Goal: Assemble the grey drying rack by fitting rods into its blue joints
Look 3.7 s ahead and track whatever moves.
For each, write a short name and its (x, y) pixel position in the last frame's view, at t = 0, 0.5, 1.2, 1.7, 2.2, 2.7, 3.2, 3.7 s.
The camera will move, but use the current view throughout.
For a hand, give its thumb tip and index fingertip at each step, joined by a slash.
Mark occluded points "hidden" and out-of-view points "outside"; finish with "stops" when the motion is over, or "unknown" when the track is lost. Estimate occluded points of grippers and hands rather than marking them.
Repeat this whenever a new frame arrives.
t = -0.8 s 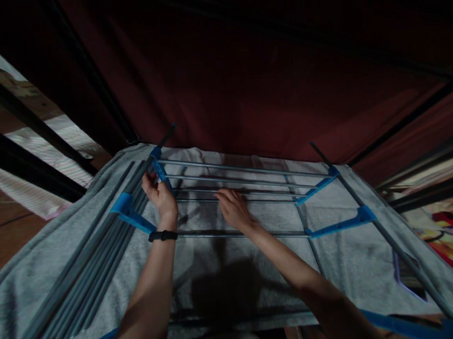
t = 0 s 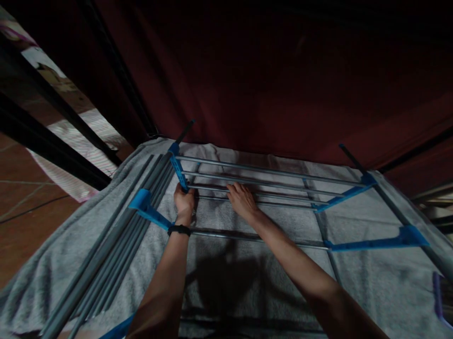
right hand: (229, 194)/(226, 189) (226, 193)/(225, 192) (226, 193)/(225, 193) (226, 192)/(225, 193) (226, 192)/(225, 192) (253, 202)/(246, 194) (328, 208)/(329, 199) (325, 208)/(327, 204)

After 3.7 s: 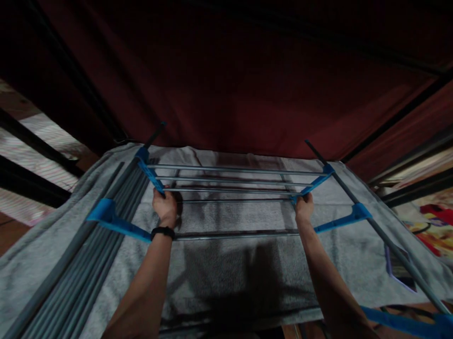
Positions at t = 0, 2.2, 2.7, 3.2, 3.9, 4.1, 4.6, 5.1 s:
left hand: (166, 188)/(166, 188) (154, 165)/(150, 157) (156, 165)/(153, 161) unknown
right hand: (299, 198)/(300, 195) (200, 170)/(192, 167) (197, 170)/(191, 167) (277, 197)/(274, 192) (320, 186)/(324, 172) (320, 186)/(323, 172) (320, 189)/(326, 181) (224, 209)/(215, 203)

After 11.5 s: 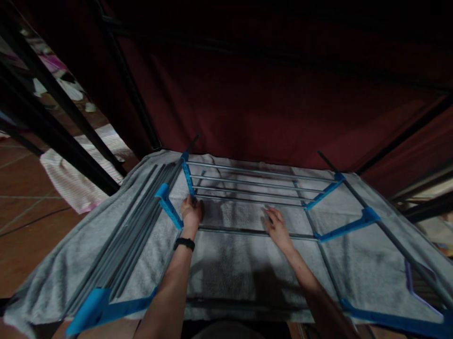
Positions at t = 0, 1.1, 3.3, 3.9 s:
left hand: (197, 203)/(192, 197) (185, 216)/(179, 216) (206, 223)/(211, 217) (239, 146)/(244, 146)
right hand: (267, 221)/(264, 212) (329, 231)/(327, 227) (319, 219)/(321, 219) unknown

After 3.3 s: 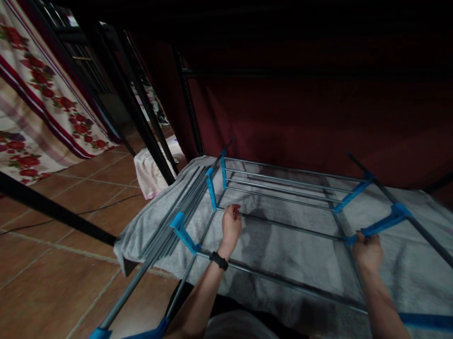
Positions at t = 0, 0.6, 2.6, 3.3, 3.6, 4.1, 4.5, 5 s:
grey drying rack with blue joints: (280, 226) hidden (268, 222) stops
grey metal rod: hidden hidden (201, 157) (267, 183) (267, 203) (267, 226) (270, 234) (256, 218)
left hand: (234, 213)/(239, 209) (267, 148)/(271, 148) (210, 161)/(213, 160) (279, 192)/(281, 193) (290, 218)/(290, 217) (294, 235)/(296, 236) (282, 241)/(297, 238) (272, 220)/(281, 215)

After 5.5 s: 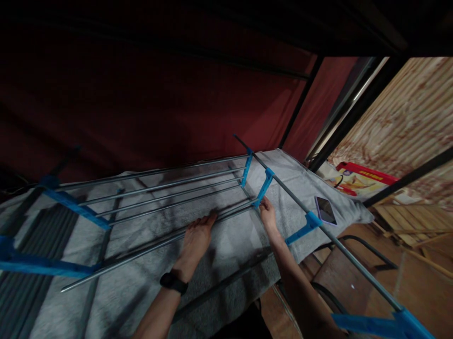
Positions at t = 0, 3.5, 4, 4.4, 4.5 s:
grey drying rack with blue joints: (198, 226) (193, 235) stops
grey metal rod: (184, 234) (190, 235) (192, 235) (196, 233) (196, 233)
right hand: (259, 206)/(258, 196) (120, 266)/(110, 269) (93, 279)/(92, 278) (84, 285)/(91, 278) (84, 285)/(91, 278)

